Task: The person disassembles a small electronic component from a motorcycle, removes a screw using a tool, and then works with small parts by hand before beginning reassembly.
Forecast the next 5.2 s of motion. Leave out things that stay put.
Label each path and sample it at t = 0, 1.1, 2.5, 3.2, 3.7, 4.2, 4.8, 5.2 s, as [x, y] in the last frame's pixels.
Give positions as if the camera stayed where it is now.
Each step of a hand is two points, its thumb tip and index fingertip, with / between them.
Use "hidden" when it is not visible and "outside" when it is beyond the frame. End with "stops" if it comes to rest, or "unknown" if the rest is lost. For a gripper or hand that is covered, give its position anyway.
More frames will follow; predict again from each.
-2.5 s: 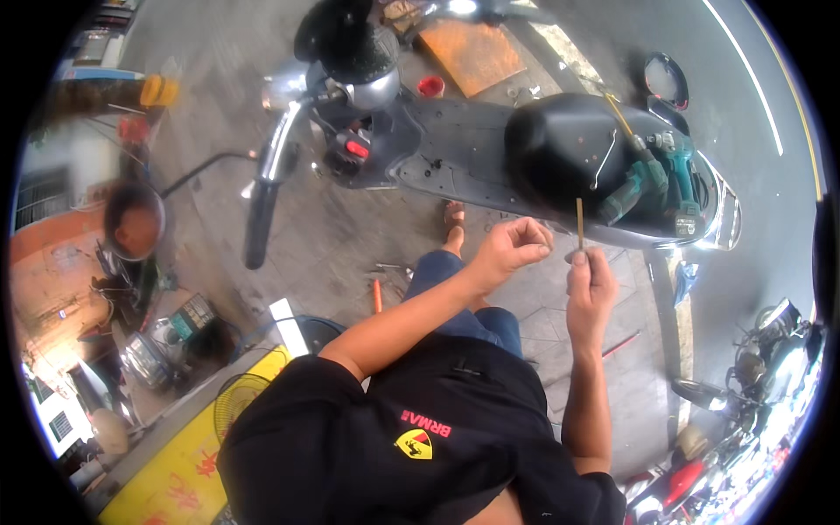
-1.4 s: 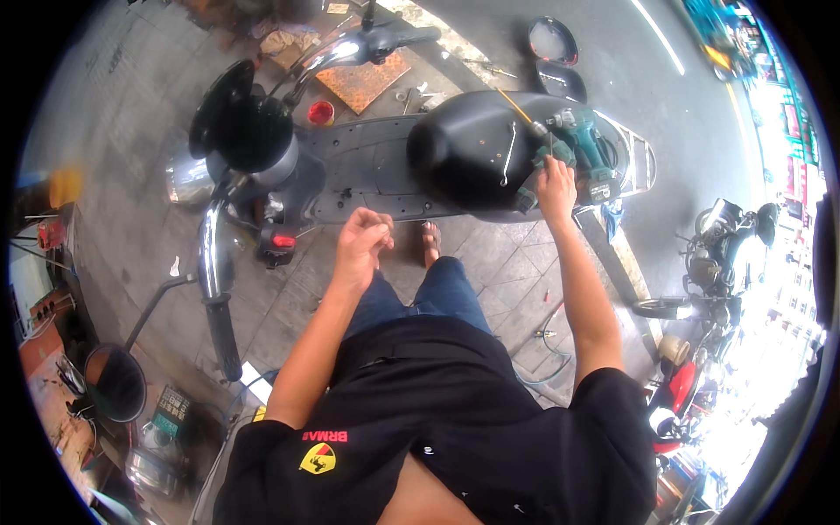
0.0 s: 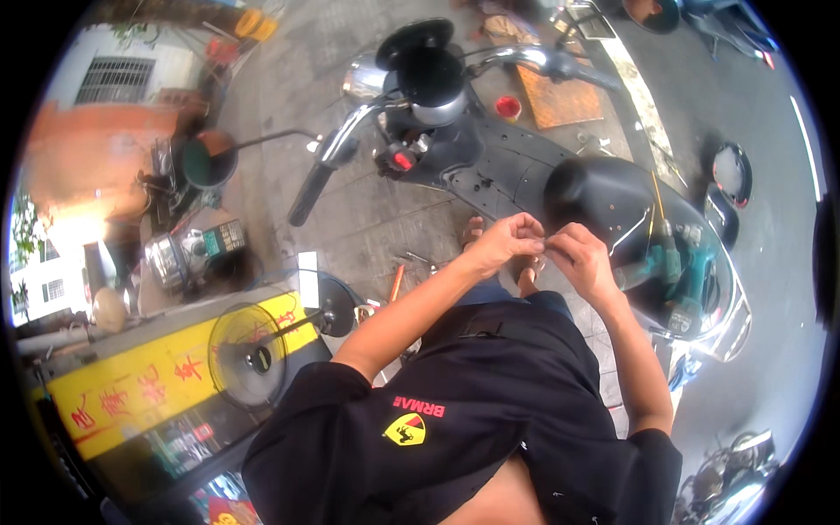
left hand: [542, 244]/[541, 232] [425, 144]/[378, 146] [401, 147]/[416, 140] [406, 139]/[425, 144] [405, 134]/[427, 142] [408, 137]/[429, 143] [403, 137]/[427, 142] [372, 143]/[409, 141]
right hand: [552, 254]/[551, 243] [526, 247]/[529, 238] [395, 157]/[388, 148] [405, 155]/[386, 149] [401, 148]/[392, 144] [405, 147]/[395, 145] [409, 144]/[391, 127] [529, 233]/[535, 228]

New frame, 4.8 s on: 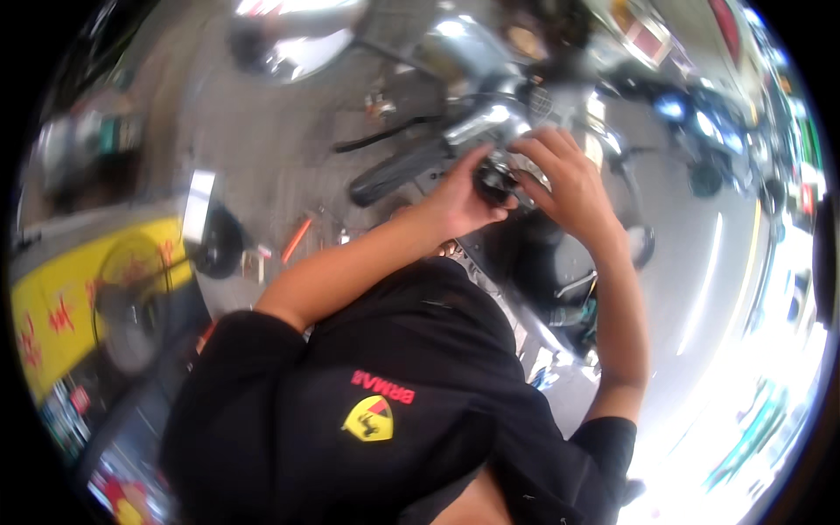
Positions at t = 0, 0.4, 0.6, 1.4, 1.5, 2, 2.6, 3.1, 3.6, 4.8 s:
black handlebar switch housing with red button: [495, 181] [471, 164] [458, 159] [465, 156] [464, 157] [476, 167] [476, 172] [486, 171] [495, 179] [462, 152]
left hand: [479, 140]/[506, 162] [450, 131]/[488, 151] [447, 127]/[483, 145] [455, 131]/[485, 138] [451, 129]/[481, 139] [457, 131]/[490, 151] [460, 135]/[489, 153] [475, 144]/[505, 159] [471, 142]/[503, 161] [455, 135]/[479, 134]
right hand: [523, 175]/[519, 149] [520, 261]/[524, 257] [555, 282]/[558, 281] [553, 268]/[553, 268] [553, 265]/[553, 265] [557, 270]/[563, 269] [537, 237]/[543, 232] [489, 184]/[495, 177] [543, 240]/[548, 236] [586, 322]/[596, 319]

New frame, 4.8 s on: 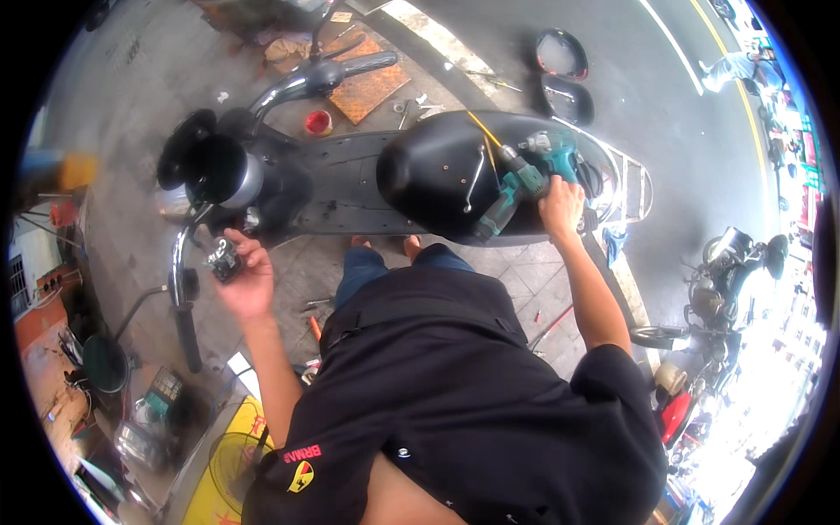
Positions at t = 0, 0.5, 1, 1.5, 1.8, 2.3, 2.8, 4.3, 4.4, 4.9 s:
black handlebar switch housing with red button: [224, 260] [240, 253] [246, 257] stops
green-handled screwdriver: hidden [439, 217] [269, 287] [270, 274] [261, 281] [265, 278] [260, 271] [259, 268] [257, 271] [254, 275]
left hand: [207, 262]/[219, 237] [214, 252]/[230, 235] [219, 251]/[239, 237] stops
right hand: [547, 196]/[554, 184] [419, 234]/[417, 204] [247, 303]/[251, 289] [248, 281]/[246, 270] [247, 282]/[242, 274] [246, 283]/[244, 274] [243, 281]/[241, 271] [239, 272]/[238, 263] stops

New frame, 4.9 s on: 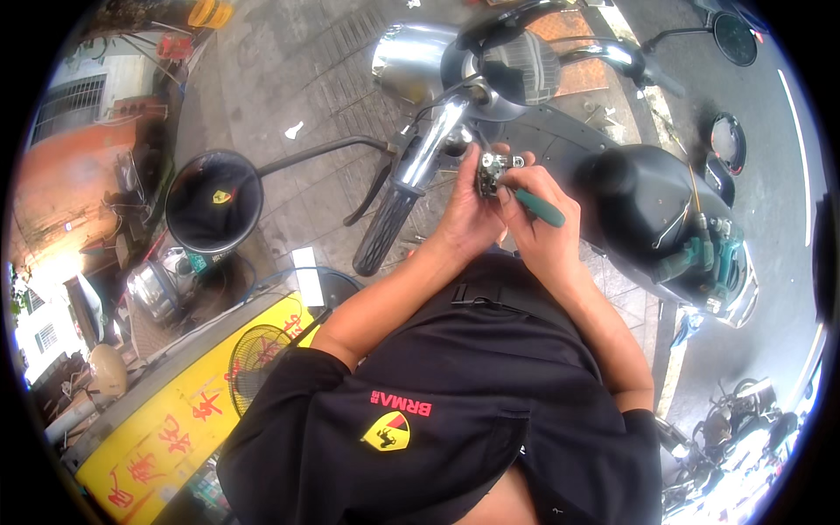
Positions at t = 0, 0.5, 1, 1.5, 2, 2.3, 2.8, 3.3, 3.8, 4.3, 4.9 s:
black handlebar switch housing with red button: [499, 173] [498, 174] [501, 172] [502, 172] [499, 172] [497, 172] [496, 171] [477, 172] [479, 165] [498, 162] [521, 159]
green-handled screwdriver: [532, 203] [539, 201] [540, 194] [541, 194] [539, 198] [533, 196] [560, 211] [646, 243] [649, 190] [593, 172] [517, 168]
left hand: [467, 145]/[504, 147] [466, 145]/[504, 148] [469, 145]/[506, 148] [469, 146]/[506, 149] [468, 145]/[505, 148] [466, 144]/[503, 146] [463, 141]/[502, 144] [446, 150]/[484, 142] [445, 147]/[481, 136] [461, 145]/[496, 133] [483, 141]/[521, 136]
right hand: [504, 190]/[508, 180] [507, 189]/[513, 180] [505, 190]/[513, 180] [504, 189]/[512, 180] [504, 188]/[510, 176] [501, 185]/[507, 174] [519, 198]/[523, 187] [637, 245]/[635, 236] [649, 199]/[655, 191] [587, 191]/[583, 180] [520, 186]/[516, 167]

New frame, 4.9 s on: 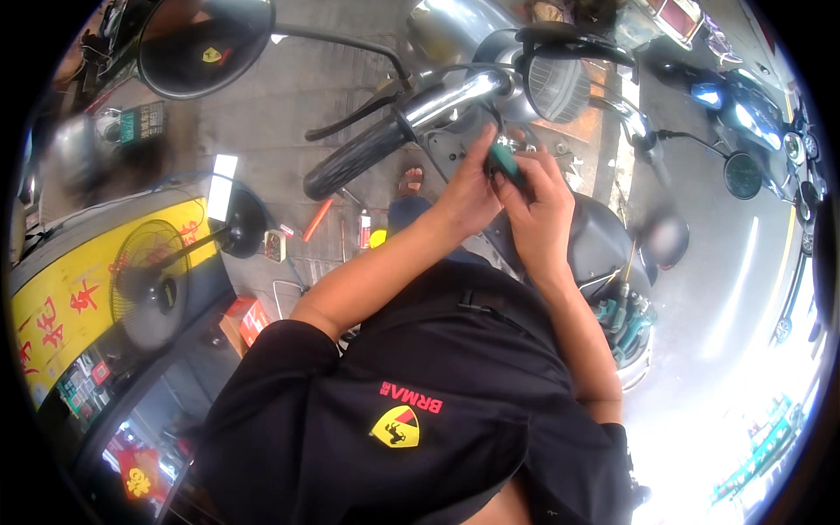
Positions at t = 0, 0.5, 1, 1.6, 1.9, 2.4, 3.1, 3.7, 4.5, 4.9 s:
black handlebar switch housing with red button: [507, 157] [503, 154] [506, 149] [506, 147] [504, 150] [482, 144] [492, 147] [510, 154] [519, 156] [519, 159]
green-handled screwdriver: [505, 163] [509, 157] [502, 161] [501, 159] [524, 155] [653, 278] [584, 259] [535, 170] [537, 147] [543, 146]
left hand: [481, 124]/[517, 138] [482, 124]/[517, 137] [479, 122]/[515, 132] [478, 121]/[513, 131] [478, 121]/[514, 129] [450, 113]/[493, 119] [458, 113]/[503, 123] [495, 120]/[525, 130] [505, 130]/[538, 135] [507, 124]/[543, 134]
right hand: [499, 180]/[505, 162] [503, 177]/[510, 160] [504, 178]/[507, 161] [507, 174]/[509, 155] [522, 168]/[527, 153] [637, 279]/[640, 274] [583, 270]/[592, 263] [523, 185]/[535, 170] [521, 160]/[532, 151] [525, 158]/[536, 144]

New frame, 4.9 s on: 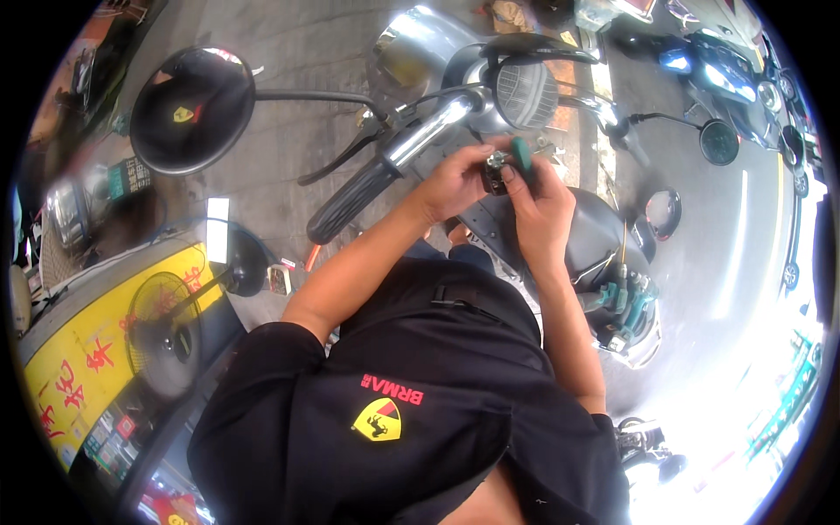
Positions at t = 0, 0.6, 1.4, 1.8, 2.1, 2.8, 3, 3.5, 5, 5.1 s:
green-handled screwdriver: [522, 157] [518, 165] [519, 167] [561, 181] [607, 225] [503, 213] [555, 214] [547, 237] [514, 152] [511, 152]
left hand: [486, 140]/[520, 143] [495, 144]/[523, 146] [504, 145]/[530, 143] [499, 141]/[532, 146] [493, 142]/[526, 150] [496, 148]/[524, 152] [494, 150]/[521, 153] [489, 151]/[517, 156] [467, 144]/[509, 144] [466, 148]/[505, 145]
right hand: [506, 172]/[516, 156] [507, 181]/[515, 170] [505, 177]/[516, 168] [537, 181]/[531, 175] [577, 211]/[565, 209] [497, 220]/[496, 190] [526, 208]/[530, 194] [511, 223]/[523, 207] [502, 162]/[496, 143] [498, 162]/[494, 145]

